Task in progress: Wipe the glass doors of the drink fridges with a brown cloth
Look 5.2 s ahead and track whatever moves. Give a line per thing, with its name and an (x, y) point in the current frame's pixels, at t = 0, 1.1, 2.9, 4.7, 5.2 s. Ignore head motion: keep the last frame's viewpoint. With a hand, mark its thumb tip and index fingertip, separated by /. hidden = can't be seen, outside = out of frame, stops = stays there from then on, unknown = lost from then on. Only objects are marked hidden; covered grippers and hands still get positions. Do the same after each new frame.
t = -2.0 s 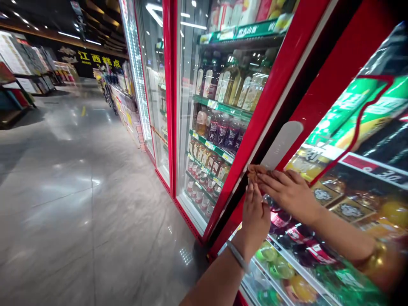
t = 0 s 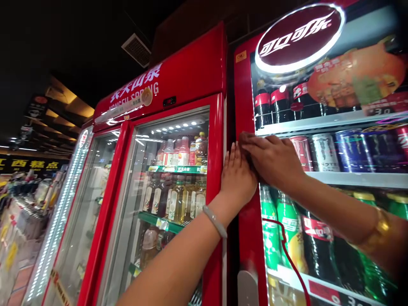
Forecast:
brown cloth: (247, 141) (250, 111) hidden hidden hidden
left hand: (249, 170)/(243, 151) (250, 137)/(245, 119) outside unknown
right hand: (252, 157)/(244, 150) (248, 121)/(245, 119) outside unknown

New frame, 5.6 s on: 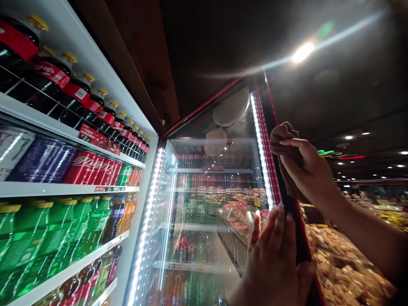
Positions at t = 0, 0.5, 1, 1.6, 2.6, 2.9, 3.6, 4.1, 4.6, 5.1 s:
brown cloth: (285, 146) (270, 130) (263, 112) (238, 137) (231, 149) (233, 155) (235, 147) (232, 150) (224, 153) (208, 158)
red-framed glass Coca-Cola fridge door: (214, 242) (216, 223) (212, 212) (204, 214) (204, 216) (201, 215) (209, 217) (208, 213) (203, 209) (201, 210)
left hand: (307, 265)/(291, 219) (257, 173)/(251, 154) (243, 156)/(243, 141) (228, 150)/(229, 136) (219, 160)/(220, 150) (219, 160)/(220, 151) (218, 161)/(221, 152) (211, 160)/(210, 151) (203, 160)/(204, 151) (201, 160)/(201, 151)
right hand: (284, 160)/(282, 147) (270, 148)/(262, 141) (240, 138)/(237, 137) (231, 151)/(227, 140) (228, 156)/(226, 152) (225, 160)/(223, 151) (224, 153)/(224, 148) (219, 154)/(219, 149) (213, 156)/(213, 151) (202, 161)/(200, 153)

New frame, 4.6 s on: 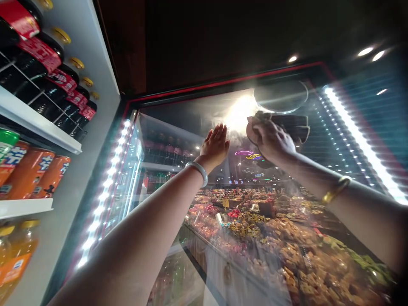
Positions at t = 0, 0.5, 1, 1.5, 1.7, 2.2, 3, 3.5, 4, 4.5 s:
brown cloth: (284, 127) (244, 136) (226, 137) (212, 134) (223, 132) (211, 140) (193, 141) (180, 140) (168, 140) (176, 153)
red-framed glass Coca-Cola fridge door: (233, 234) (231, 238) (231, 236) (226, 236) (225, 233) (215, 233) (198, 234) (191, 234) (192, 246) (198, 263)
left hand: (228, 141)/(225, 127) (222, 142)/(221, 128) (202, 145)/(202, 131) (194, 149)/(194, 135) (188, 148)/(187, 134) (176, 152)/(174, 138) (162, 160)/(162, 146) (143, 167)/(138, 153) (140, 175)/(134, 161) (155, 186)/(150, 171)
right hand: (255, 132)/(248, 127) (231, 142)/(224, 129) (216, 143)/(210, 138) (202, 143)/(198, 139) (203, 142)/(201, 134) (195, 147)/(192, 141) (175, 150)/(175, 143) unknown

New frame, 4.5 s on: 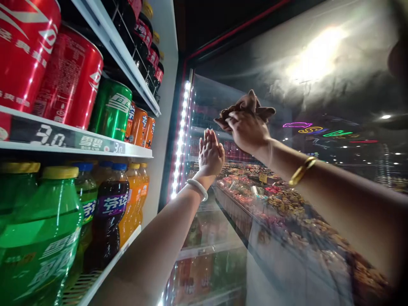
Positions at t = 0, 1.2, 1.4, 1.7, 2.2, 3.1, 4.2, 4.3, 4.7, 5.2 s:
brown cloth: (246, 109) (298, 128) (353, 110) (299, 139) (345, 141) outside outside outside outside outside
red-framed glass Coca-Cola fridge door: (271, 217) (300, 222) (299, 223) (303, 224) (314, 218) (311, 196) (359, 199) (362, 200) (369, 201) (374, 220)
left hand: (219, 145)/(213, 130) (261, 145)/(257, 124) (261, 146)/(256, 126) (264, 153)/(263, 128) (293, 152)/(292, 123) (382, 152)/(382, 115) outside outside outside outside
right hand: (231, 127)/(225, 121) (275, 151)/(268, 138) (305, 131)/(302, 118) (280, 160)/(267, 144) (321, 163)/(307, 143) outside/(406, 137) outside outside outside outside

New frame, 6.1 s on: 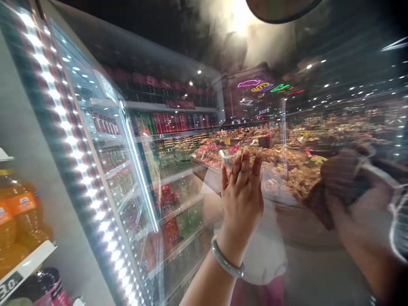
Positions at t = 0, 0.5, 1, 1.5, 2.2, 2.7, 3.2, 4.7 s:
brown cloth: (321, 174) (289, 192) (275, 193) (267, 200) (239, 176) (216, 178) (188, 198) (172, 210)
red-framed glass Coca-Cola fridge door: (236, 166) (222, 164) (212, 169) (205, 171) (196, 172) (193, 172) (189, 169) (185, 180)
left hand: (255, 178)/(260, 154) (237, 182)/(237, 159) (233, 190)/(233, 168) (211, 191)/(209, 170) (202, 198)/(200, 179) (185, 206)/(177, 187) (190, 258)/(185, 208) (183, 225)/(178, 204)

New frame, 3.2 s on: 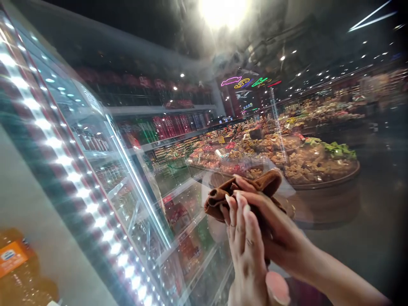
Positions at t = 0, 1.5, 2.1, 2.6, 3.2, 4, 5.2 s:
brown cloth: (244, 196) (218, 217) (196, 216) (183, 221) (180, 215) (157, 219) (154, 232)
red-framed glass Coca-Cola fridge door: (233, 162) (223, 178) (216, 181) (206, 187) (206, 179) (205, 187) (201, 187)
left hand: (284, 274)/(248, 209) (237, 232)/(226, 207) (215, 229)/(201, 208) (189, 231)/(184, 217) (186, 225)/(180, 213) (179, 218)/(151, 209) (173, 229)/(153, 222)
right hand: (255, 219)/(243, 187) (240, 214)/(227, 195) (228, 224)/(209, 212) (219, 228)/(204, 217) (216, 222)/(204, 210) (201, 215)/(194, 195) (198, 221)/(186, 207)

